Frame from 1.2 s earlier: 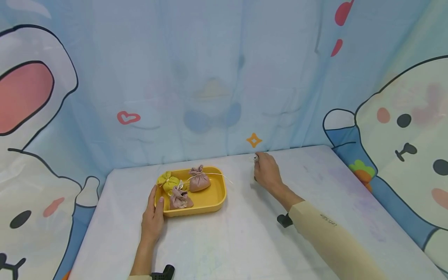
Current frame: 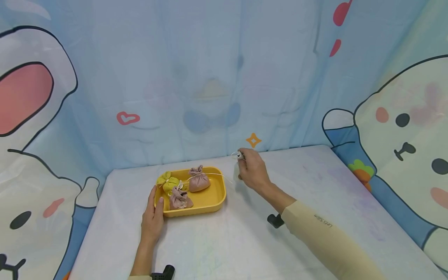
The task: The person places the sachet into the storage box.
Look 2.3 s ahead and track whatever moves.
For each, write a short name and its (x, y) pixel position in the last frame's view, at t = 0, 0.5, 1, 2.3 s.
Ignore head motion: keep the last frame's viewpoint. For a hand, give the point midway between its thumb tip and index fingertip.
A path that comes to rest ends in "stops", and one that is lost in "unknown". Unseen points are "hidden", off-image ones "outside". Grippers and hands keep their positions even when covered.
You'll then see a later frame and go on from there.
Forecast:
gray drawstring sachet: (239, 168) (224, 173) (208, 183) (197, 197)
right hand: (251, 154) (236, 158) (220, 169) (209, 184)

